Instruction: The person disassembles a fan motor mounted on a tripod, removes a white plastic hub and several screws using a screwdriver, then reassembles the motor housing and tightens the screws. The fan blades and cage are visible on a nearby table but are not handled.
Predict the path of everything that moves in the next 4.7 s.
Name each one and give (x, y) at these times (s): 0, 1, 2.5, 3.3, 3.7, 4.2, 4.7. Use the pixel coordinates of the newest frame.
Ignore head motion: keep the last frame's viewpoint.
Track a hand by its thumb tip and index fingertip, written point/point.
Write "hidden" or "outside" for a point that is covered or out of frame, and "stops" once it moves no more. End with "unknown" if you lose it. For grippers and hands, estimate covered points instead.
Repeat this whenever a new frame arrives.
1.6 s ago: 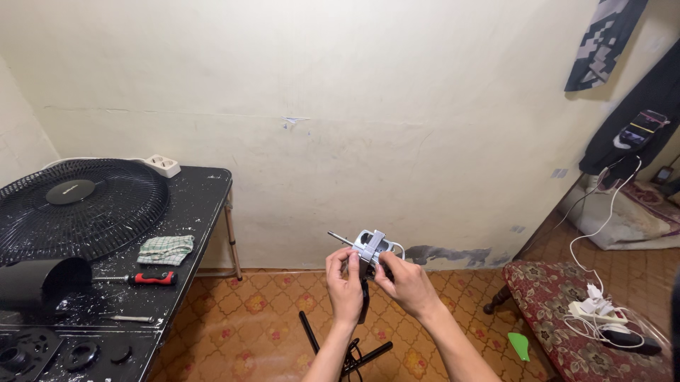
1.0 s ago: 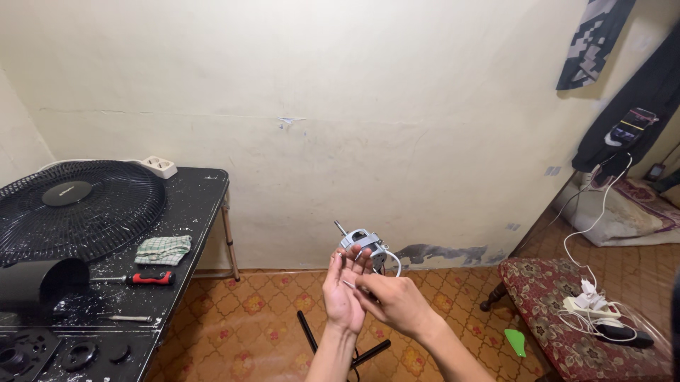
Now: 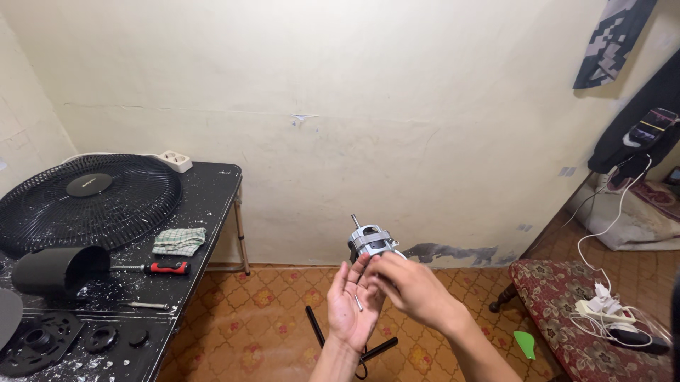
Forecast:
orange and red screwdriver: hidden (403, 276) hidden (424, 319) (436, 344) (453, 347) (457, 312)
silver bolt with nut: (358, 302) (366, 304) (372, 313) (359, 288) (373, 295) (396, 293) (404, 291)
left hand: (343, 263)/(365, 255) (344, 268)/(372, 256) (340, 265)/(390, 259) (311, 260)/(368, 236) (322, 266)/(383, 241) (343, 261)/(406, 239) (353, 258)/(413, 239)
right hand: (374, 284)/(372, 274) (419, 240)/(408, 245) (383, 312)/(377, 296) (412, 289)/(398, 279) (429, 303)/(406, 284) (451, 307)/(426, 286) (429, 305)/(423, 293)

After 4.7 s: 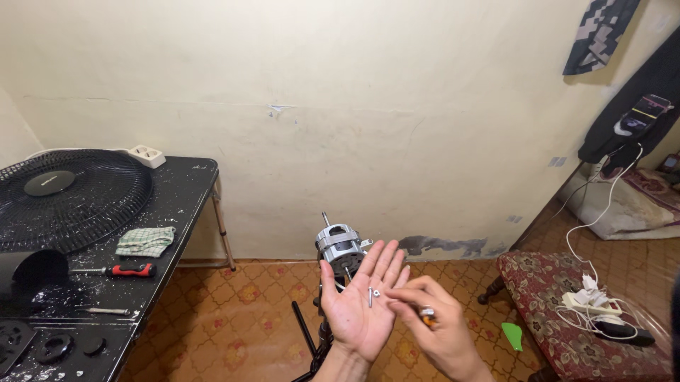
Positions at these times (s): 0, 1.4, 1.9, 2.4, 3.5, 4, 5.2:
orange and red screwdriver: (428, 316) hidden outside outside outside outside outside
silver bolt with nut: (373, 295) hidden hidden hidden outside outside outside
left hand: (319, 261)/(384, 240) (101, 373)/(116, 346) outside outside outside outside outside
right hand: (400, 309)/(394, 296) (118, 370)/(96, 365) outside outside outside outside outside

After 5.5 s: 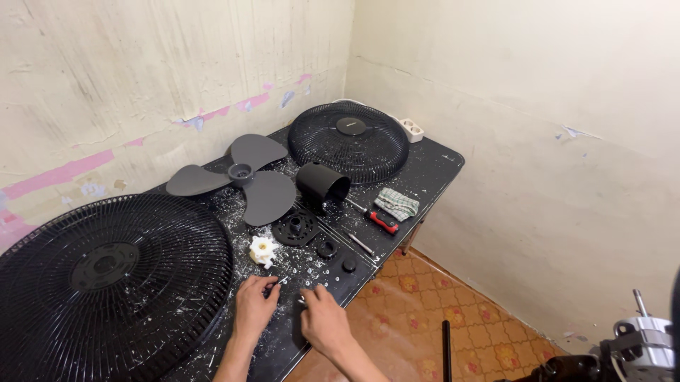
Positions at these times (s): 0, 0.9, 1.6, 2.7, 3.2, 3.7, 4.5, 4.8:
silver fan motor: (644, 345) (644, 345) (644, 345) (628, 332) (637, 333) (645, 343) stops
orange and red screwdriver: (303, 302) (511, 337) outside outside outside outside outside outside
left hand: (277, 286)/(274, 278) (367, 270)/(365, 265) (601, 370)/(602, 292) (627, 373)/(590, 309) (611, 360)/(590, 323) (610, 364)/(600, 346) (617, 366)/(606, 347) (617, 366)/(606, 348)
right hand: (307, 311)/(304, 290) (503, 343)/(501, 311) outside outside outside outside outside outside

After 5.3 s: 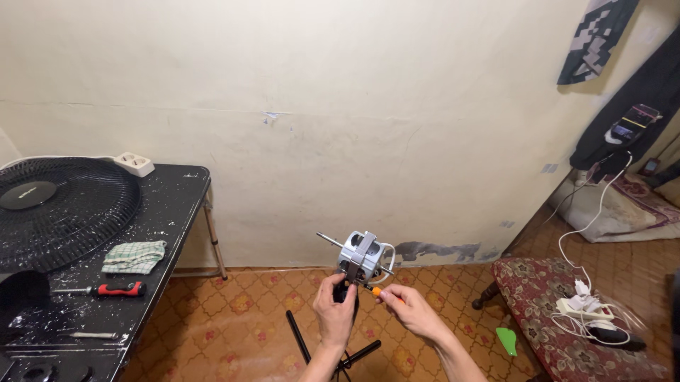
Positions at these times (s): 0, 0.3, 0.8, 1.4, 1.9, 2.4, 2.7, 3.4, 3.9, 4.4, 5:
silver fan motor: (362, 254) (364, 257) (372, 256) (379, 258) (376, 258) (379, 257) (379, 259) (378, 258) (374, 257) stops
orange and red screwdriver: (382, 294) (384, 300) (390, 295) (396, 296) (393, 297) (393, 297) (398, 304) (396, 302) (393, 301) (392, 302) (390, 307)
left hand: (353, 287)/(342, 277) (357, 289)/(345, 280) (349, 283)/(353, 278) (355, 277)/(358, 280) (355, 278)/(359, 277) (347, 275)/(358, 279) (356, 277)/(359, 279) (354, 277)/(357, 279) stops
right hand: (382, 294)/(381, 305) (381, 301)/(385, 297) (396, 292)/(395, 299) (401, 296)/(398, 299) (402, 299)/(399, 308) (401, 298)/(400, 305) (392, 304)/(397, 298) (390, 304)/(398, 300) (387, 299)/(391, 295) (386, 299)/(389, 294) (381, 305)/(390, 297)

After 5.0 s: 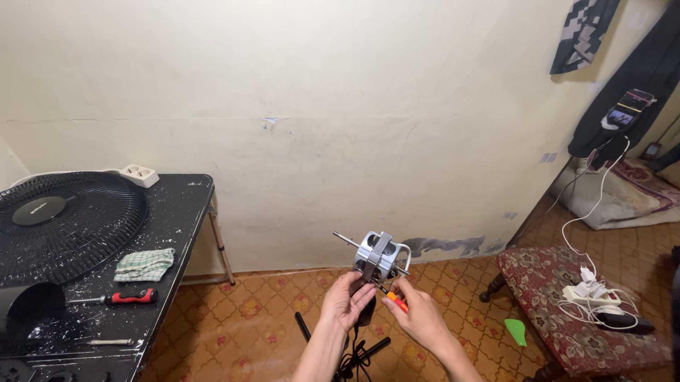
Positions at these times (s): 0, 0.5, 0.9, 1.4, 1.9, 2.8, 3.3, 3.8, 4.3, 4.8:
right hand: (386, 298)/(395, 290) (385, 295)/(389, 289) (382, 297)/(390, 287) (386, 295)/(388, 288) (385, 300)/(391, 288) (390, 303)/(391, 289) (387, 303)/(390, 294) (377, 283)/(379, 282) (378, 283)/(377, 282) (383, 281)/(382, 293)

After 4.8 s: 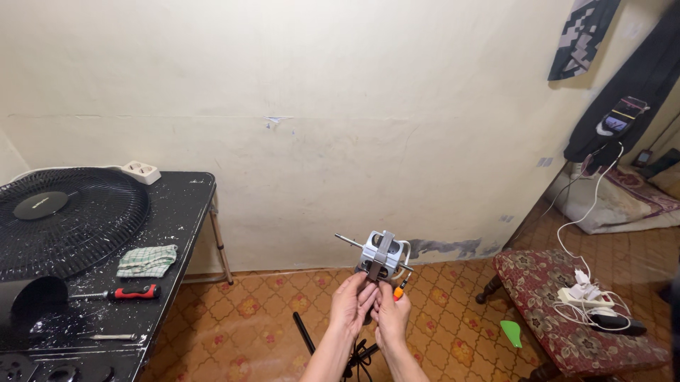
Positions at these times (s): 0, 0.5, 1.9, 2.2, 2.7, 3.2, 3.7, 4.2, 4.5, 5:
silver fan motor: (381, 255) (381, 253) (366, 264) stops
orange and red screwdriver: (398, 293) (401, 294) (382, 309) (344, 330) (350, 323) (351, 326) (393, 317) (411, 347) (411, 341) (406, 338)
silver bolt with nut: hidden hidden (338, 317) (332, 348) (331, 337) (332, 330) (327, 319) (340, 303) (350, 296) (351, 300)
left hand: (360, 274)/(362, 275) (359, 273)/(363, 273) (318, 292)/(351, 286) (307, 300)/(354, 293) (307, 299)/(355, 290) (306, 292)/(355, 278) (292, 283)/(345, 263) (295, 270)/(351, 244) (307, 264)/(364, 239) (311, 266)/(365, 242)
right hand: (383, 280)/(382, 293) (392, 284)/(387, 288) (363, 313)/(366, 311) (340, 343)/(341, 330) (339, 332)/(339, 315) (342, 336)/(341, 322) (378, 314)/(367, 308) (410, 330)/(387, 313) (415, 316)/(390, 299) (408, 315)/(389, 303)

